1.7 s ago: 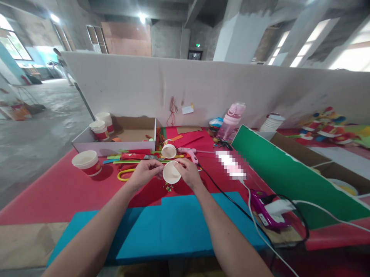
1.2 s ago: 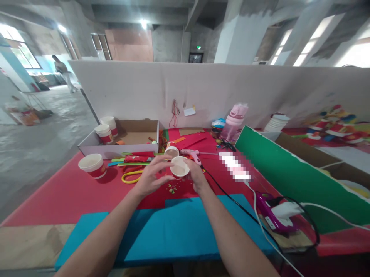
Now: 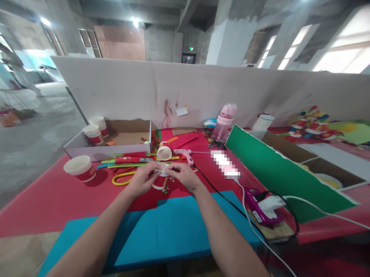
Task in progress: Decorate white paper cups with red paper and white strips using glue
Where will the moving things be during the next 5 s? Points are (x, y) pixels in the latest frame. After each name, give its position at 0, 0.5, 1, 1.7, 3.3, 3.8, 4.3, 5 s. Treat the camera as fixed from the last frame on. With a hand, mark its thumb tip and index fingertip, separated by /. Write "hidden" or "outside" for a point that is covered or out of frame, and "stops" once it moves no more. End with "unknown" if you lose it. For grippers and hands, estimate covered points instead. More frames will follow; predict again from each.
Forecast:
white paper cup wrapped in red paper: (161, 177) (161, 173) (162, 171) (161, 172) (164, 168) (168, 164) stops
left hand: (160, 172)/(160, 174) (160, 173)/(160, 176) (161, 173)/(160, 176) (161, 173)/(159, 175) (163, 175)/(163, 159) (158, 166)/(161, 163) (160, 168)/(162, 166) (160, 168)/(160, 164)
right hand: (165, 171)/(166, 174) (164, 172)/(164, 173) (166, 174)/(164, 173) (163, 174)/(164, 174) (169, 160)/(164, 166) (169, 161)/(165, 164) (171, 161)/(168, 166) (171, 161)/(168, 166)

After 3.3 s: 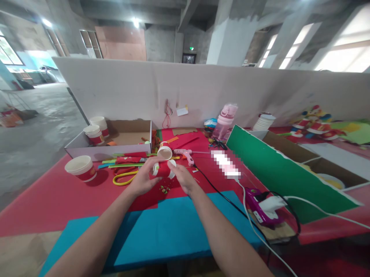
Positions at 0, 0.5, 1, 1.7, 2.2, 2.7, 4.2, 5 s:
white paper cup wrapped in red paper: (164, 168) (168, 164) (170, 165) (168, 165) (168, 165) (169, 165) (169, 165) (161, 158)
left hand: (163, 175)/(163, 159) (159, 166)/(162, 163) (161, 168)/(162, 166) (160, 168)/(160, 164) (159, 170)/(158, 170) (159, 167)/(160, 166) (161, 168)/(160, 166) (150, 159)/(150, 160)

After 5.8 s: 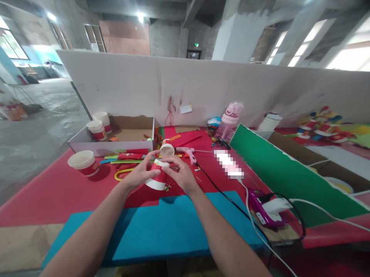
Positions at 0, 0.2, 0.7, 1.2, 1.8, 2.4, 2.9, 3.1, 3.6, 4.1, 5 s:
white paper cup wrapped in red paper: (158, 174) (159, 175) (167, 168) (168, 169) (169, 169) (168, 169) (169, 169) (168, 169) (165, 170) (169, 179) (176, 164)
left hand: (159, 168)/(160, 151) (162, 172)/(164, 152) (163, 164)/(162, 156) (161, 164)/(165, 164) (161, 166)/(163, 168) (161, 166)/(163, 166) (162, 165)/(164, 164) (161, 165)/(163, 166) (154, 160)/(156, 161) (148, 155)/(150, 155) (163, 165)/(164, 157)
right hand: (165, 166)/(164, 159) (163, 170)/(160, 158) (163, 169)/(169, 151) (164, 170)/(169, 158) (165, 170)/(169, 158) (165, 169)/(168, 158) (164, 169)/(169, 159) (165, 170)/(168, 159) (162, 169)/(167, 159) (165, 174)/(167, 163) (182, 152)/(179, 150)

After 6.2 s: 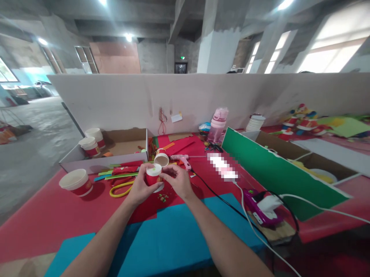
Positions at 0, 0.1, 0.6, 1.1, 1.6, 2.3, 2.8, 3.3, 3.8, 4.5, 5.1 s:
white paper cup wrapped in red paper: (153, 176) (153, 176) (157, 178) (158, 180) (157, 181) (145, 174) (133, 170) (149, 172) (152, 169) (155, 175) (154, 170)
left hand: (161, 181)/(154, 168) (162, 182)/(155, 168) (164, 182)/(159, 169) (167, 182)/(159, 168) (163, 181)/(158, 168) (138, 164)/(147, 164) (122, 162)/(132, 160) (140, 164)/(144, 158) (152, 170)/(151, 165) (153, 169)/(157, 173) (153, 169)/(151, 170)
right hand: (160, 174)/(162, 170) (161, 173)/(162, 171) (166, 172)/(163, 174) (168, 172)/(167, 174) (175, 164)/(174, 167) (157, 177)/(157, 180) (155, 186)/(151, 190) (162, 169)/(154, 179) (159, 174)/(160, 173) (163, 172)/(166, 179) (167, 168)/(169, 176)

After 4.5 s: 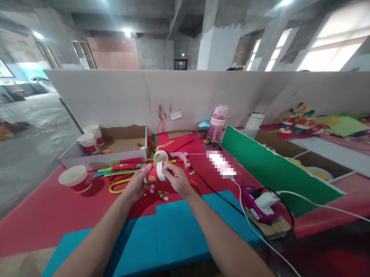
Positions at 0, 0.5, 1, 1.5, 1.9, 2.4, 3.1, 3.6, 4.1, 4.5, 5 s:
white paper cup wrapped in red paper: (155, 172) (154, 167) (153, 167) (153, 175) (156, 174) (154, 172) (154, 174) (156, 184) (154, 188) (153, 186) (153, 185)
left hand: (153, 166)/(156, 171) (152, 166)/(150, 167) (155, 170)/(150, 165) (161, 180)/(158, 167) (164, 176)/(157, 167) (161, 176)/(153, 160) (161, 178)/(157, 163) (163, 181)/(163, 169) (160, 184)/(163, 175) stops
right hand: (162, 169)/(165, 176) (167, 166)/(168, 173) (166, 165)/(165, 168) (161, 172)/(162, 179) (164, 167)/(166, 173) (167, 164)/(167, 165) (163, 169)/(163, 172) (168, 165)/(168, 172) (160, 180)/(166, 185) (162, 173)/(162, 178) (161, 177)/(163, 181)

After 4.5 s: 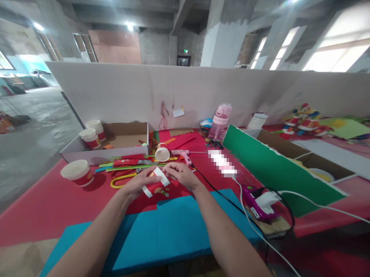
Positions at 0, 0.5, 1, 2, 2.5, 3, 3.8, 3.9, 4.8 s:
white paper cup wrapped in red paper: (156, 182) (155, 181) (155, 181) (161, 178) (161, 162) (164, 164) (163, 170) (162, 170) (154, 168)
left hand: (162, 178)/(164, 170) (162, 178)/(162, 172) (163, 178)/(163, 170) (159, 170)/(160, 162) (156, 169)/(158, 171) (165, 175)/(163, 157) (169, 175)/(167, 163) (165, 172)/(164, 162) (154, 174)/(161, 162)
right hand: (165, 169)/(164, 174) (164, 173)/(165, 178) (165, 173)/(166, 177) (163, 170)/(163, 172) (163, 169)/(164, 163) (165, 168)/(167, 163) (168, 168)/(169, 168) (168, 165)/(168, 166) (180, 158)/(175, 155)

